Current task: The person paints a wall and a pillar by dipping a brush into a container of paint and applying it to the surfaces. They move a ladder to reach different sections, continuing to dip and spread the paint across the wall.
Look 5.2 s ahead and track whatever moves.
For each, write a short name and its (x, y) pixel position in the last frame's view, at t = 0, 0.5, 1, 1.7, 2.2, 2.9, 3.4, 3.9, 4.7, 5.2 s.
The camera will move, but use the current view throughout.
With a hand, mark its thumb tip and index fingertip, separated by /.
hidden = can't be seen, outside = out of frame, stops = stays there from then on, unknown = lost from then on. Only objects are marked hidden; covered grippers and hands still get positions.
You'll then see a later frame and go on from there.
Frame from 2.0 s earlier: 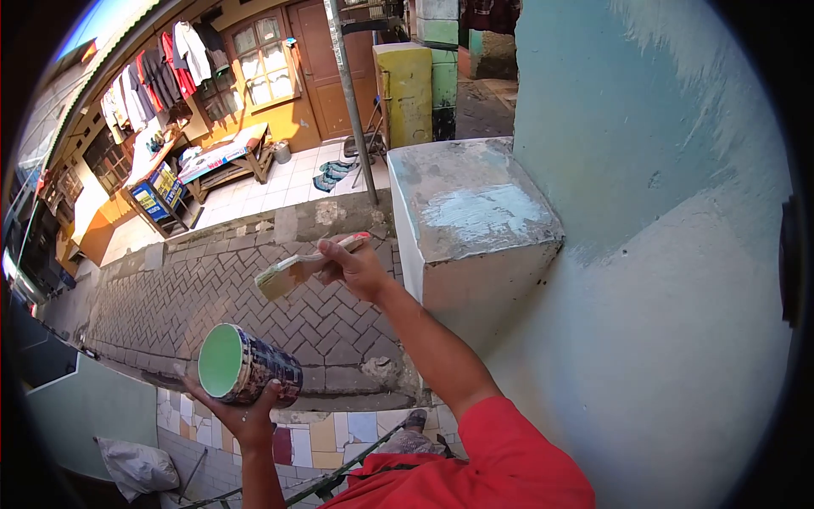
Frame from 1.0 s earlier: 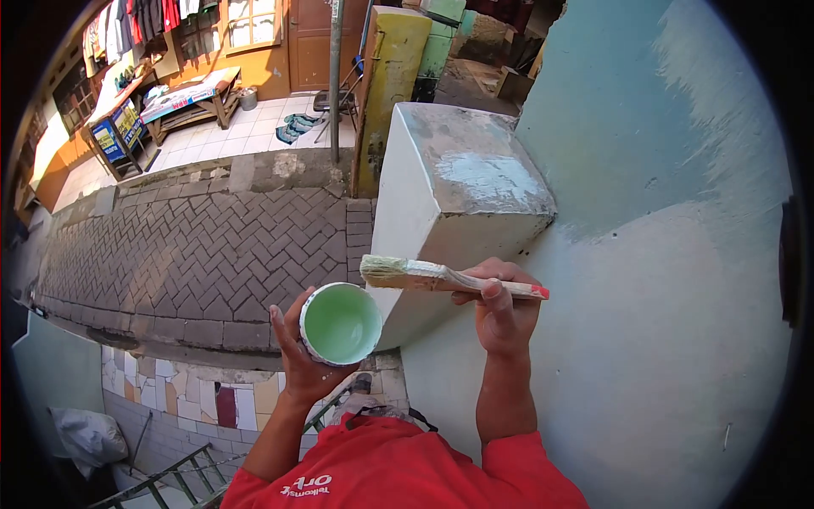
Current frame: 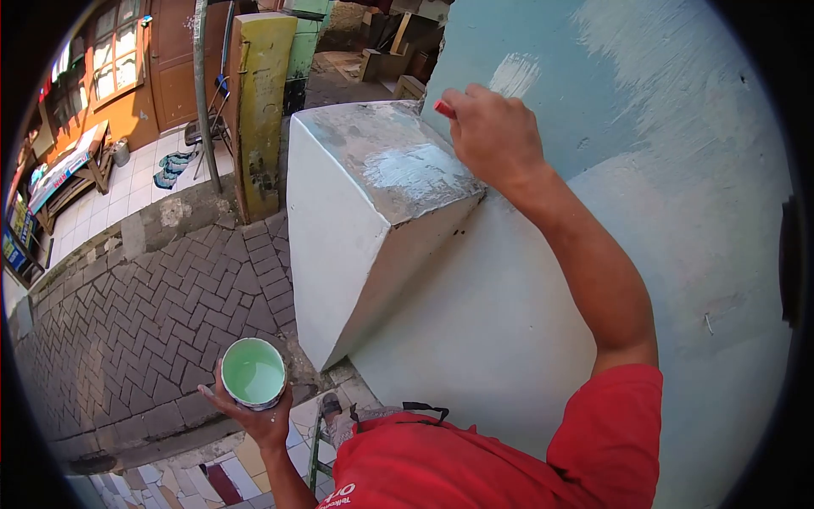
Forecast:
paint can with light green paint: (253, 374) (236, 381) (200, 391) (200, 389) (170, 398) (144, 279) (236, 257) (256, 263) (263, 265) (262, 258)
paintbrush with red-tipped handle: (455, 107) (525, 76) (445, 187) (329, 352) (333, 351) (673, 128) (579, 116) (501, 83) (461, 75) (607, 144)
left hand: (284, 386)/(200, 385) (266, 390)/(185, 397) (238, 390)/(158, 426) (230, 386)/(158, 415) (176, 395)/(135, 430) (161, 299)/(107, 284) (236, 285)/(200, 224) (248, 292)/(236, 218) (254, 298)/(242, 223) (250, 289)/(243, 216)
right hand: (466, 107)/(465, 102) (508, 81)/(510, 81) (560, 141)/(557, 136) (344, 364)/(354, 352) (331, 367)/(340, 355) (664, 128)/(680, 122) (591, 119)/(596, 115) (505, 89)/(509, 87) (469, 83)/(472, 79) (604, 159)/(606, 155)

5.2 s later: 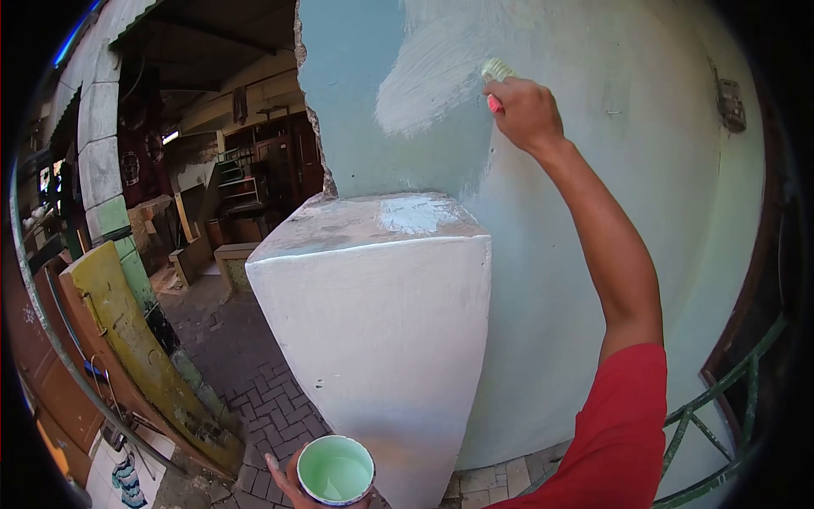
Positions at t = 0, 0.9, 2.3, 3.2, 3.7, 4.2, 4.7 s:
paint can with light green paint: (336, 471) (352, 454) (375, 493) outside outside outside outside
paintbrush with red-tipped handle: (495, 84) (469, 130) (614, 370) hidden outside outside outside
left hand: (366, 506)/(266, 458) (342, 476)/(297, 438) outside/(312, 463) outside outside outside outside
right hand: (502, 94)/(499, 91) (479, 145)/(469, 137) (636, 389)/(629, 379) unknown

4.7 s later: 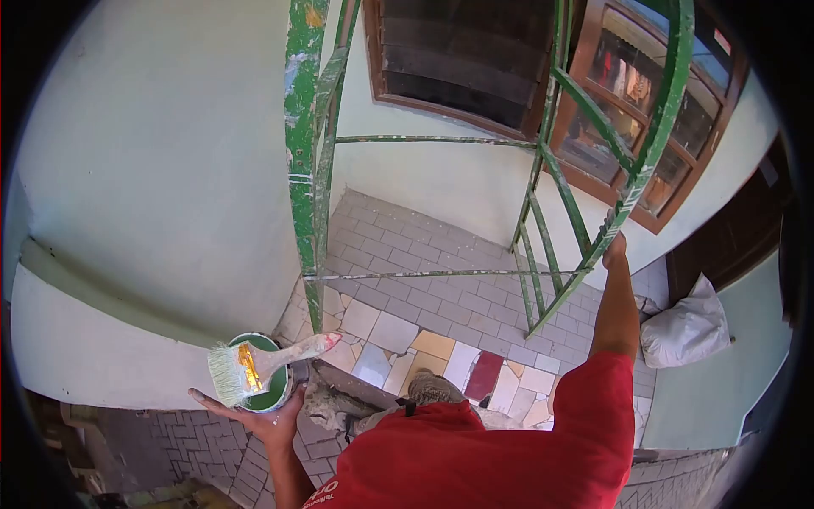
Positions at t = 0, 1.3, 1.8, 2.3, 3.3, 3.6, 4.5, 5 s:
paint can with light green paint: (261, 374) (225, 272) (199, 298) (173, 338) (194, 271) (207, 231) (211, 207) (201, 204)
paintbrush with red-tipped handle: (267, 363) (223, 262) (200, 290) (175, 330) (200, 259) (212, 219) (219, 184) (216, 167)
green metal scaffold ladder: (452, 191) (442, 175) (413, 161) (419, 167) (453, 128) (418, 131) (356, 98) (356, 98)
left hand: (298, 388)/(192, 389) (250, 288)/(154, 285) (225, 310)/(142, 317) (197, 353)/(123, 358) (222, 269)/(147, 305) (238, 233)/(161, 262) (240, 219)/(162, 222) (233, 219)/(155, 219)
right hand: (610, 213)/(602, 219) (594, 256)/(589, 266) (654, 307)/(653, 325) (359, 162)/(356, 181) (395, 147)/(388, 156) (437, 144)/(445, 138) (243, 173)/(234, 173) (234, 159)/(232, 150)

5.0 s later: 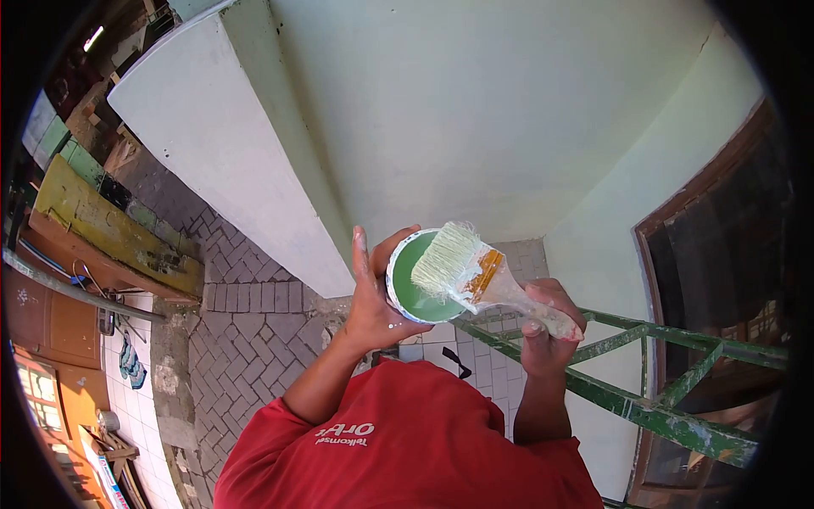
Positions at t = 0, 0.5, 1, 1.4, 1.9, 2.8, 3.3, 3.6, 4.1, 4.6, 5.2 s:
paint can with light green paint: (430, 276) (430, 277) (430, 282) (432, 278) (421, 284) (391, 197) (349, 177) (327, 179) (324, 168) (328, 184) (309, 196)
paintbrush with red-tipped handle: (493, 281) (457, 295) (452, 295) (469, 297) (461, 287) (445, 191) (398, 158) (369, 158) (373, 123) outside outside
left hand: (442, 324)/(353, 225) (440, 311)/(366, 247) (439, 307)/(368, 262) (438, 308)/(373, 254) (417, 298)/(399, 256) (403, 238)/(339, 161) (367, 216)/(296, 148) (351, 215)/(278, 156) (352, 206)/(264, 152) (355, 215)/(275, 172) (338, 225)/(249, 191)
right hand: (520, 330)/(532, 288) (457, 305)/(468, 285) (453, 305)/(461, 288) (466, 310)/(476, 293) (471, 290)/(473, 282) (485, 188)/(477, 191) (424, 156)/(425, 157) (393, 134)/(397, 140) (403, 118)/(393, 116) outside outside

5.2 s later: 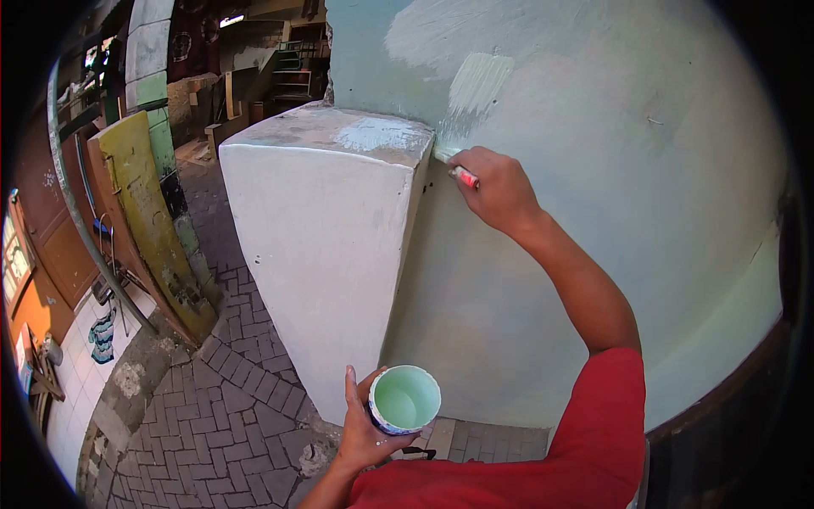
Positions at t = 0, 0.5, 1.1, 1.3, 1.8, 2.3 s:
paint can with light green paint: (404, 401) (403, 403) (407, 404) (403, 409) (388, 409) (393, 402)
paintbrush with red-tipped handle: (455, 165) (511, 41) (549, 8) (521, 20) (435, 49) (448, 99)
left hand: (419, 434)/(345, 366) (419, 436)/(344, 370) (423, 439)/(346, 371) (419, 443)/(342, 377) (410, 443)/(325, 382) (413, 436)/(334, 375)
right hand: (461, 168)/(459, 160) (513, 56)/(514, 53) (545, 9)/(553, 13) (526, 34)/(523, 27) (442, 57)/(431, 48) (458, 93)/(451, 102)

